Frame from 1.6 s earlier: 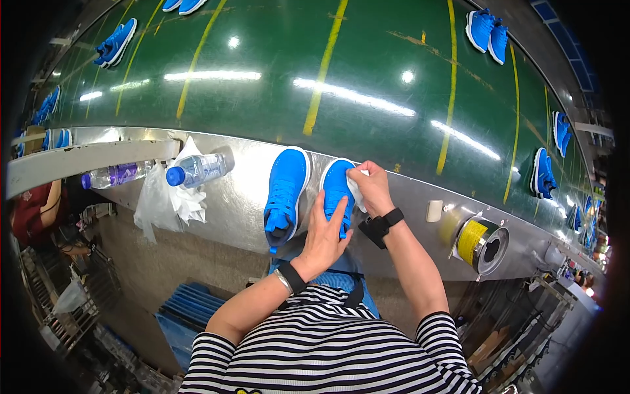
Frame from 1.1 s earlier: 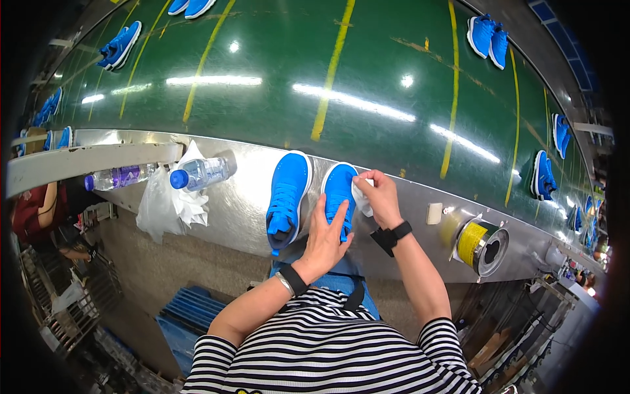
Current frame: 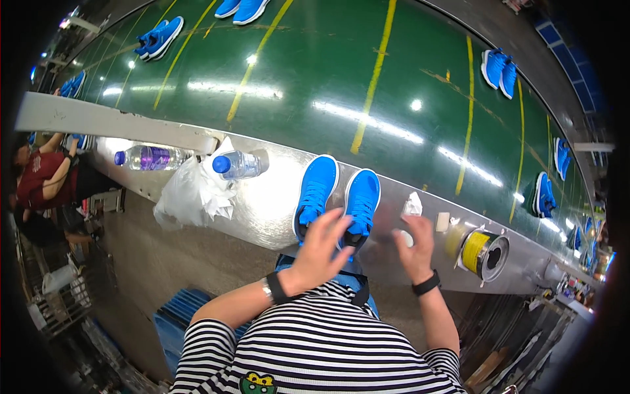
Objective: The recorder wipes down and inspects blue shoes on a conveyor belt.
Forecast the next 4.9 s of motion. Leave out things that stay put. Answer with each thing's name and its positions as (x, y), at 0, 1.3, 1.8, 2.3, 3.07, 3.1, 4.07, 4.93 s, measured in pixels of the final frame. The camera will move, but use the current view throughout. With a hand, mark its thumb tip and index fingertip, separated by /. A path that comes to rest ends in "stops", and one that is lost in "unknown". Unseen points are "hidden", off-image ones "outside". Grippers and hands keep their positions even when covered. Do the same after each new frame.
blue sneaker, left foot: (316, 195) (487, 144) hidden hidden (511, 161) stops
blue sneaker, right foot: (360, 205) (508, 157) hidden hidden (525, 176) stops
blue sneaker, left foot: hidden (159, 39) (159, 39) (159, 39) (183, 27) (182, 26) (104, 239) (326, 180)
blue sneaker, right foot: hidden (174, 36) (174, 36) (174, 36) (201, 28) (201, 28) (93, 238) (354, 205)
left hand: (345, 247)/(344, 214) (248, 263)/(245, 261) (173, 201)/(175, 197) (156, 118)/(154, 101) (192, 44)/(197, 40) (194, 45)/(198, 39) (65, 237)/(73, 221) (309, 239)/(320, 225)
right hand: (394, 237)/(401, 218) (481, 158)/(491, 143) (186, 83)/(204, 29) (98, 103)/(145, 45) (61, 128)/(81, 80) (63, 130)/(84, 82) (106, 121)/(115, 67) (335, 220)/(370, 211)

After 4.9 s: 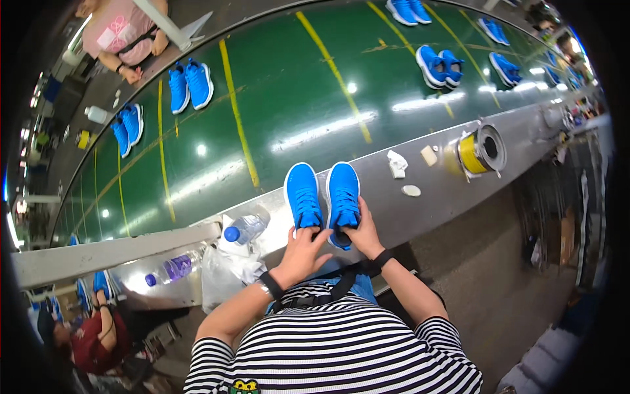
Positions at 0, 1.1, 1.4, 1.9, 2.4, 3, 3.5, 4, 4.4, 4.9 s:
blue sneaker, left foot: (303, 200) (304, 217) (307, 218) (302, 221) (300, 218) (304, 214) (308, 215) (304, 220) (304, 219) (298, 205)
blue sneaker, right foot: (343, 202) (352, 210) (353, 209) (357, 215) (359, 210) (356, 205) (344, 207) (353, 208) (355, 208) (361, 193)
left hand: (327, 253)/(326, 236) (298, 239)/(302, 226) (300, 240)/(303, 226) (295, 235)/(299, 224) (296, 238)/(280, 210) (289, 246)/(279, 207) (301, 225)/(286, 208) (280, 209)/(294, 218) (276, 208)/(291, 216) (269, 198)/(285, 202)
right hand: (340, 225)/(360, 197) (367, 228)/(361, 215) (367, 228)/(360, 215) (375, 226)/(367, 214) (375, 231)/(375, 201) (377, 234)/(375, 205) (366, 212)/(372, 190) (374, 193)/(361, 200) (380, 189)/(361, 203) (383, 179)/(366, 188)

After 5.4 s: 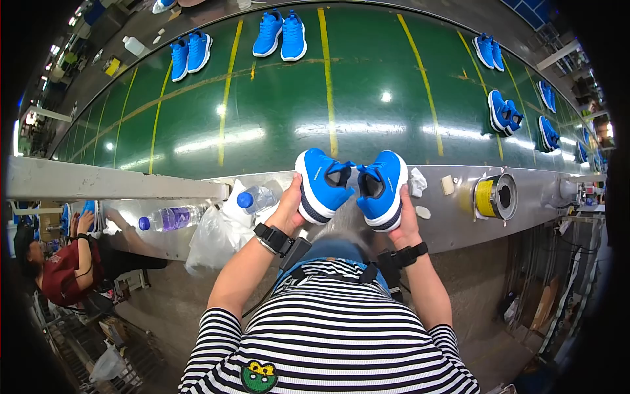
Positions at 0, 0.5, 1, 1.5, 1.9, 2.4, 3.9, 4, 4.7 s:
blue sneaker, left foot: (321, 185) (330, 188) (328, 184) stops
blue sneaker, right foot: (382, 189) (366, 188) (374, 181) (387, 179) (386, 275) (376, 219) (369, 219) stops
small white wiping cloth: (417, 181) (417, 181) (417, 181) (417, 181) (417, 181) (407, 182) (400, 214) (402, 209) (390, 193)
left hand: (296, 171)/(315, 175) (315, 186)/(323, 192) (329, 199)/(312, 187) (346, 199)/(335, 168) (379, 291)/(405, 227) (384, 213)/(369, 189) (370, 216)/(360, 195) stops
right hand: (404, 185)/(386, 180) (382, 193)/(375, 193) (384, 195)/(382, 184) (403, 186)/(394, 184) (378, 263)/(366, 255) (408, 184)/(410, 178) (396, 212)/(394, 209) (399, 209)/(397, 206) (387, 196)/(385, 195)

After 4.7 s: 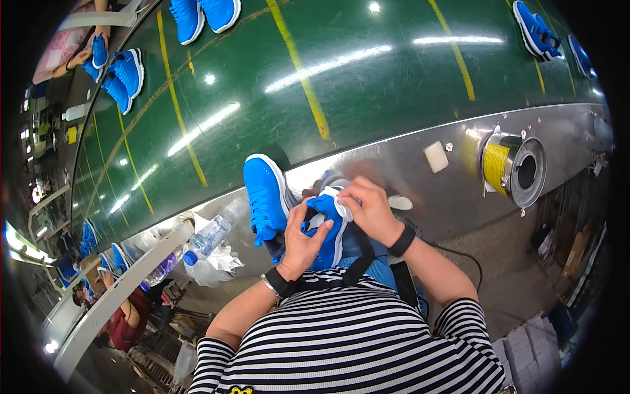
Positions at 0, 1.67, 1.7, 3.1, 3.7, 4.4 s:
blue sneaker, left foot: (267, 202) (267, 202) (267, 202) (272, 200) (287, 198) (386, 28)
blue sneaker, right foot: (327, 229) (328, 228) (327, 228) (335, 182) (319, 186) (436, 21)
small white wiping cloth: (341, 201) (338, 200) (339, 204) (399, 180) stops
left hand: (329, 225)/(314, 201) (330, 224)/(316, 200) (329, 224)/(315, 200) (275, 232)/(254, 206) (296, 239)/(289, 219) (309, 241)/(303, 221)
right hand: (344, 196)/(342, 195) (348, 201)/(344, 197) (350, 208)/(345, 204) (351, 226)/(368, 194) (320, 251)/(303, 239) (408, 59)/(412, 33)

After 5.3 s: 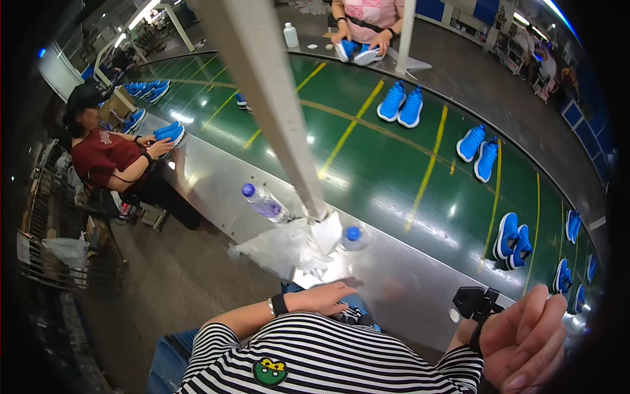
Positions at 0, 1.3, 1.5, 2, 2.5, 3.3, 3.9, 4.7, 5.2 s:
blue sneaker, left foot: (240, 97) (266, 105) (258, 123) (210, 223) (401, 268) (400, 267) (402, 269) (399, 264) (396, 271)
blue sneaker, right foot: (244, 104) (288, 113) (278, 126) (223, 228) (419, 290) (433, 286) (435, 285) (426, 284) (426, 284)
small white wiping cloth: (466, 304) (466, 304) (466, 304) (466, 304) (466, 304) (466, 304) (466, 304) (465, 302) (394, 321)
left hand: (345, 307)/(353, 293) (276, 126)/(274, 116) (266, 132)/(263, 125) (191, 211)/(202, 206) (380, 317)/(384, 304) (384, 281)/(388, 273) (386, 281)/(391, 275) (383, 298)/(388, 286) (386, 300)/(390, 282)
right hand: outside (289, 152)/(374, 127) (300, 144)/(390, 124) (280, 113)/(323, 89) (447, 299)/(463, 289) (428, 306)/(428, 296) (430, 304)/(431, 296) (462, 308)/(466, 301) (393, 322)/(393, 318)

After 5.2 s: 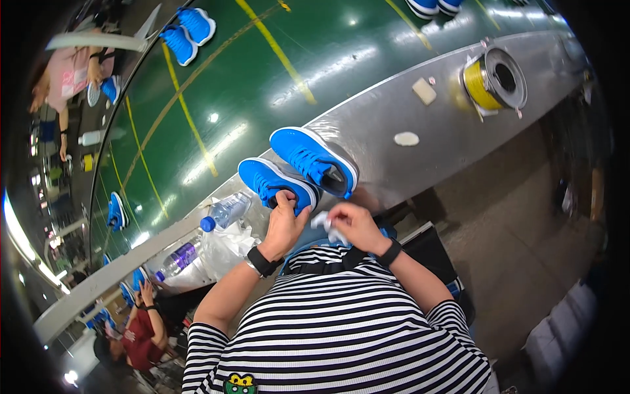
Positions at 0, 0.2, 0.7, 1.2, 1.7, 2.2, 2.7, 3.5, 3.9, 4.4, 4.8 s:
small white wiping cloth: (328, 226) (330, 210) (318, 201) (314, 186) (313, 193) (316, 197) (316, 193) (314, 190) (314, 191) (312, 190) (313, 220)
right hand: (336, 220)/(331, 217) (334, 206)/(332, 201) (319, 202)/(319, 202) (316, 195)/(315, 194) (316, 204)/(315, 204) (314, 208)/(315, 204) (315, 205)/(314, 200) (316, 201)/(315, 198) (316, 201)/(315, 199) (314, 195)/(313, 193) (312, 223)/(309, 219)

